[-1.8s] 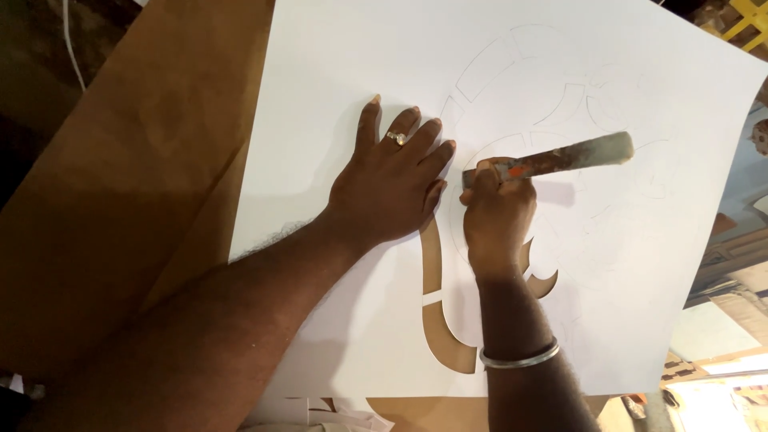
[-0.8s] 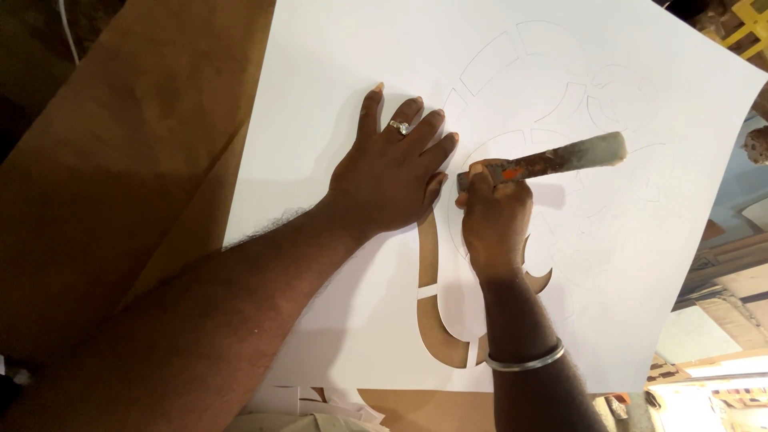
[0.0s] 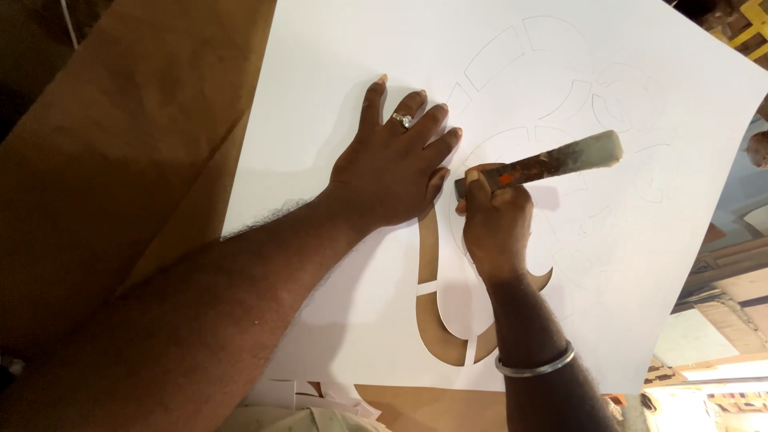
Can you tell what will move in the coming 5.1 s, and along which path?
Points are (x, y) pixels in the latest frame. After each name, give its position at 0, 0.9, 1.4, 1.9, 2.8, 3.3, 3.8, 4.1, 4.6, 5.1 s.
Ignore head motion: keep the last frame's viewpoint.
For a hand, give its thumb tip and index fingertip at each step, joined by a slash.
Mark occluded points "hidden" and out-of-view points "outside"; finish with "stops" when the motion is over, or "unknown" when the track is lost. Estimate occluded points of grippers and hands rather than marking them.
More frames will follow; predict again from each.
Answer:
flat metal cutting knife: (539, 166) (532, 171) (528, 179) (521, 187) (517, 210) (516, 219) (572, 182) (574, 171) (573, 171) (568, 164)
right hand: (474, 174)/(462, 194) (469, 187)/(458, 198) (468, 199)/(459, 208) (465, 214)/(461, 222) (466, 239)/(468, 250) (473, 251)/(472, 252) (503, 182)/(494, 186) (508, 166)/(495, 174) (509, 167)/(496, 171) (502, 166)/(488, 175)

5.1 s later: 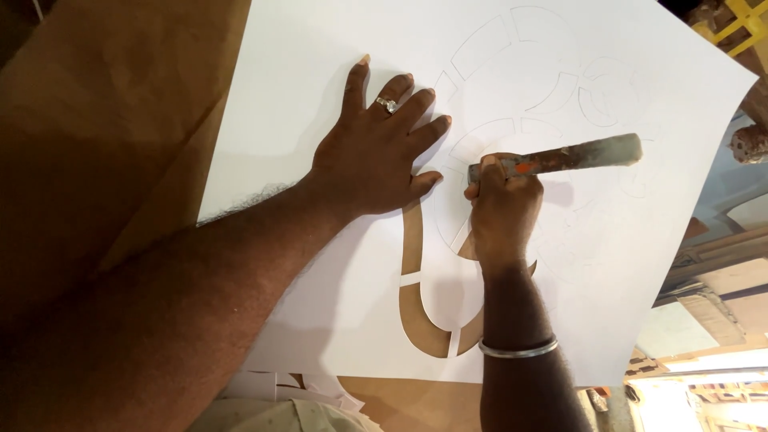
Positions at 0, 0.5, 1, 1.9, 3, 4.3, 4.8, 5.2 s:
flat metal cutting knife: (554, 160) (547, 159) (540, 167) (530, 180) (526, 183) (554, 199) stops
curved white paper cutout: (450, 206) (450, 206) (450, 206) (450, 206) (450, 206) (453, 219) (473, 268) (480, 271)
left hand: (435, 181)/(441, 118) (434, 181)/(439, 117) (434, 180)/(439, 117) (433, 180)/(439, 119) (431, 186)/(438, 119) (434, 235)/(465, 184) (429, 256)/(454, 241) (441, 253)/(449, 244)
right hand: (490, 162)/(477, 170) (480, 170)/(470, 191) (477, 182)/(465, 188) (473, 205)/(469, 214) (471, 207)/(468, 216) (500, 199)/(486, 193) (509, 191)/(490, 186) (513, 192)/(491, 187)

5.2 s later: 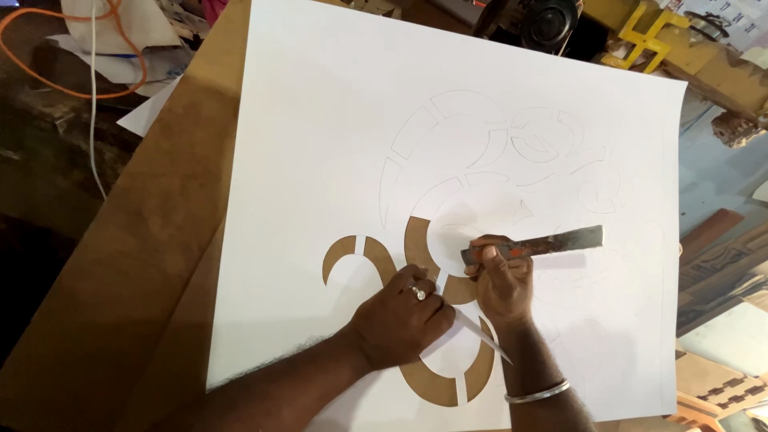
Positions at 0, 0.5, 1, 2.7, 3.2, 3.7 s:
flat metal cutting knife: (533, 246) (537, 248) (531, 254) (515, 358) (511, 345) (506, 326)
left hand: (436, 319)/(442, 309) (370, 428)/(398, 413) (272, 293)/(277, 274) outside outside outside
right hand: (491, 248)/(473, 246) (493, 249)/(477, 248) (478, 253)/(468, 248) (518, 334)/(516, 339) unknown

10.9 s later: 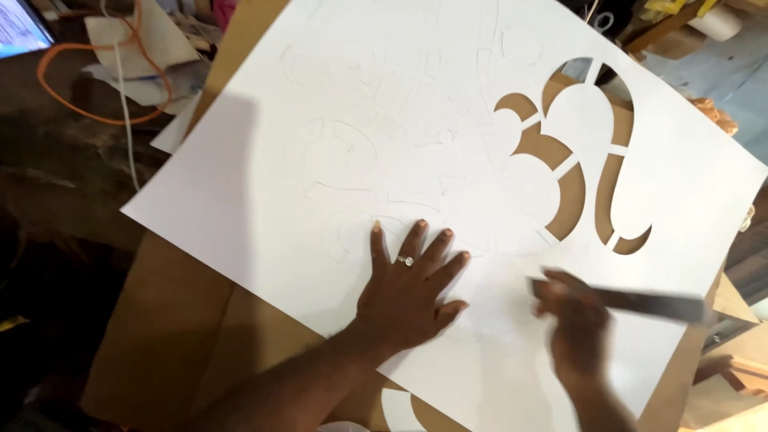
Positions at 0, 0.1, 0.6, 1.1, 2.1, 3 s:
flat metal cutting knife: (618, 300) (584, 263) (559, 230) (557, 230) (551, 217) (552, 221)
right hand: (557, 287)/(549, 280) (523, 261)/(519, 254) (506, 232)/(498, 236) (507, 232)/(500, 235) (505, 232)/(498, 236) (501, 229)/(493, 232)

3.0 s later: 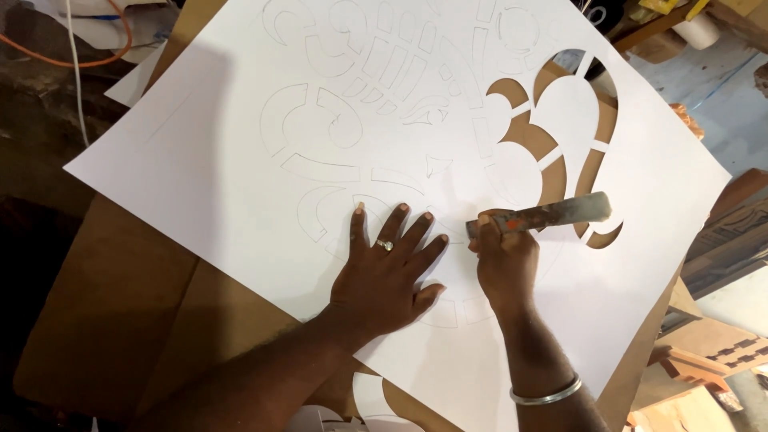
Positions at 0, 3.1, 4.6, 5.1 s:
large white stencil sheet: (426, 184) (482, 183) (494, 182) (485, 204)
left hand: (438, 290)/(441, 237) (379, 247)/(425, 210) (400, 256)/(427, 202) (404, 246)/(462, 190)
right hand: (486, 220)/(477, 223) outside/(755, 342) unknown

